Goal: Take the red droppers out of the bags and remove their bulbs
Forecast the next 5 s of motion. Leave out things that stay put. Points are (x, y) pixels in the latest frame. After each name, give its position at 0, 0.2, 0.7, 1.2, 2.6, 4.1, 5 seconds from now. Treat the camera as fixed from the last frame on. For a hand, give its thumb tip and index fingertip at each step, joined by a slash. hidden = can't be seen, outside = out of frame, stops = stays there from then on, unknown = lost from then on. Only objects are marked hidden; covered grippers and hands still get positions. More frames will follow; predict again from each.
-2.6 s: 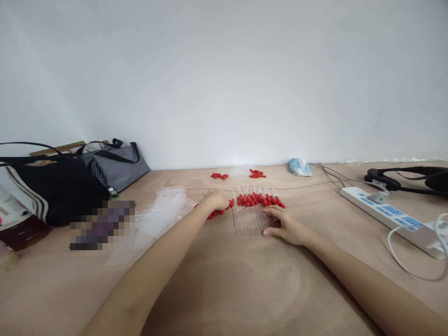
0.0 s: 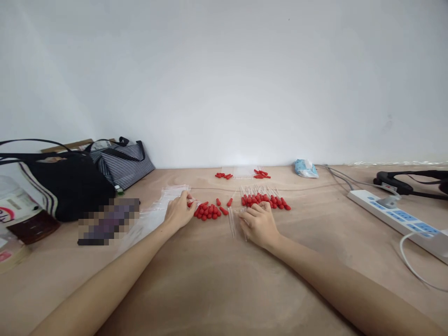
red rubber bulb: (230, 203) (230, 203) (230, 203) (224, 191) (224, 236) hidden hidden
clear glass dropper tube: (233, 193) (233, 193) (233, 193) (232, 190) (243, 235) hidden hidden
left hand: (196, 202)/(193, 200) (196, 198)/(194, 206) (212, 197)/(210, 199) (227, 196)/(226, 197) (219, 235)/(218, 241) (211, 228)/(213, 226) (232, 239)/(236, 235)
right hand: (242, 218)/(240, 220) (230, 232)/(236, 226) (252, 230)/(252, 227) (261, 225)/(258, 216) (254, 236)/(252, 238) (251, 197)/(250, 199) (246, 236)/(241, 234)

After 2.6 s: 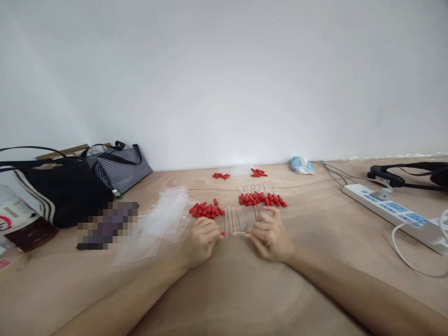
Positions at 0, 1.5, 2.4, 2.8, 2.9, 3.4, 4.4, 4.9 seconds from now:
red rubber bulb: hidden hidden (230, 235) (230, 241) (228, 240) (196, 223) hidden hidden
clear glass dropper tube: hidden hidden (239, 234) (239, 240) (238, 239) (246, 214) hidden hidden
red rubber bulb: hidden hidden hidden hidden hidden hidden (253, 200) (230, 221)
left hand: (217, 234)/(216, 240) (209, 228)/(211, 225) (230, 237)/(234, 233) (225, 240)/(227, 245) (218, 237)/(220, 243) (200, 223)/(200, 221) (222, 230)/(221, 232) (233, 211)/(238, 224)
right hand: (251, 234)/(249, 236) (248, 195)/(247, 198) (243, 234)/(239, 232) (245, 240)/(243, 240) (249, 236)/(247, 236) (249, 216)/(245, 218) (249, 198)/(250, 199) (236, 227)/(233, 224)

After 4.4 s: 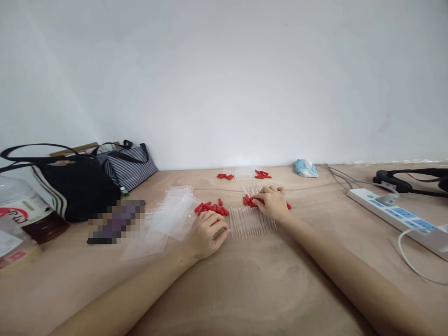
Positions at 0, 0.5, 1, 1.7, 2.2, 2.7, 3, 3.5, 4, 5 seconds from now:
red rubber bulb: (258, 201) (236, 221) (234, 233) (218, 227) (199, 221) stops
clear glass dropper tube: hidden (243, 220) (243, 234) (254, 230) (261, 214) hidden hidden hidden hidden hidden
red rubber bulb: hidden hidden hidden hidden hidden hidden hidden hidden (253, 235) (263, 217)
clear glass dropper tube: hidden hidden hidden hidden hidden hidden hidden (258, 189) (241, 235) (230, 211)
left hand: (227, 229)/(226, 231) (238, 210)/(243, 224) (235, 235)/(238, 232) (219, 231)/(222, 234) (200, 222)/(200, 221) (209, 229)/(212, 227) (237, 239)/(226, 236) (237, 232)/(229, 228) (235, 235)/(236, 233) (225, 216)/(231, 212)
right hand: (253, 199)/(255, 200) (241, 227)/(239, 223) (244, 237)/(240, 231) (261, 233)/(256, 233) (265, 215)/(262, 219) (259, 211)/(256, 211) (257, 190)/(263, 194) (260, 189)/(264, 195) (249, 237)/(251, 233) (267, 222)/(258, 214)

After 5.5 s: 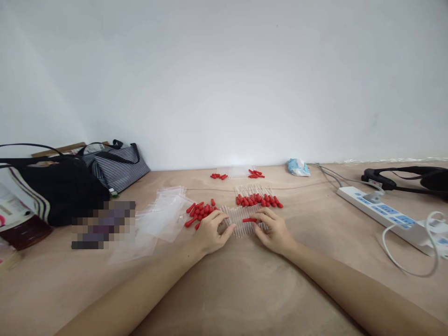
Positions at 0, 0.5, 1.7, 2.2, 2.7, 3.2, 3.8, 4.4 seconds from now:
red rubber bulb: (249, 220) (207, 217) hidden hidden hidden hidden hidden hidden
red rubber bulb: hidden hidden (241, 209) (226, 232) (224, 241) (188, 210) (185, 216) hidden
clear glass dropper tube: hidden hidden hidden (235, 233) (234, 240) (255, 210) hidden hidden
left hand: (232, 226)/(231, 220) (204, 222)/(206, 219) (224, 218)/(230, 219) (228, 233)/(230, 229) (219, 241)/(216, 244) (185, 214)/(190, 207) (182, 215)/(181, 209) (218, 230)/(220, 231)
right hand: (257, 225)/(250, 220) (248, 230)/(248, 229) (245, 214)/(241, 211) (240, 236)/(235, 225) (244, 240)/(242, 240) (262, 217)/(257, 216) (248, 222)/(250, 219) (257, 198)/(259, 197)

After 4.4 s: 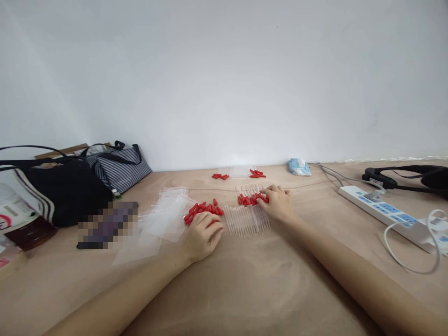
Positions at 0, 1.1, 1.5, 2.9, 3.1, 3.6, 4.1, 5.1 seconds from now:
red rubber bulb: (265, 198) (229, 232) (231, 237) (188, 209) hidden hidden hidden hidden
red rubber bulb: hidden hidden hidden hidden hidden (268, 199) (242, 220) (231, 238)
clear glass dropper tube: hidden hidden hidden hidden hidden hidden (250, 222) (240, 237)
left hand: (221, 229)/(223, 230) (230, 234)/(233, 231) (233, 240)/(234, 238) (188, 206)/(188, 207) (184, 206)/(186, 208) (205, 218)/(206, 217) (243, 212)/(246, 222) (228, 237)/(226, 242)
right hand: (259, 198)/(260, 197) (245, 238)/(241, 227) (244, 239)/(241, 236) (256, 221)/(258, 216) (264, 207)/(264, 209) (265, 199)/(265, 201) (245, 222)/(244, 222) (248, 239)/(244, 240)

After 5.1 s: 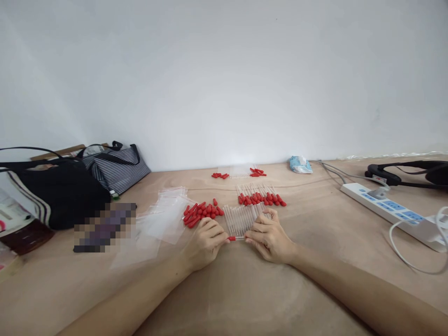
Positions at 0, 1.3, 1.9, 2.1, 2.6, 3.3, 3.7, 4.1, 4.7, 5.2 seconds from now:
red rubber bulb: (231, 239) (194, 203) hidden hidden hidden hidden hidden hidden hidden hidden
red rubber bulb: hidden hidden hidden hidden (274, 198) (240, 240) (240, 244) (262, 216) (275, 210) (273, 212)
clear glass dropper tube: hidden hidden hidden hidden hidden (230, 241) (231, 244) (224, 211) (237, 218) hidden
left hand: (229, 238)/(227, 243) (208, 219)/(209, 216) (279, 242)/(270, 218) (270, 231)/(267, 218) (229, 233)/(233, 222) (226, 240)/(227, 243) (224, 241)/(224, 246) (215, 225)/(224, 215) (248, 231)/(246, 220) (235, 236)/(233, 225)
right hand: (249, 240)/(245, 241) (261, 217)/(262, 215) (268, 194)/(272, 194) (269, 195)/(272, 196) (270, 198)/(270, 200) (241, 243)/(238, 239) (247, 244)/(245, 246) (264, 222)/(258, 218) (276, 210)/(276, 210) (277, 199)/(278, 198)

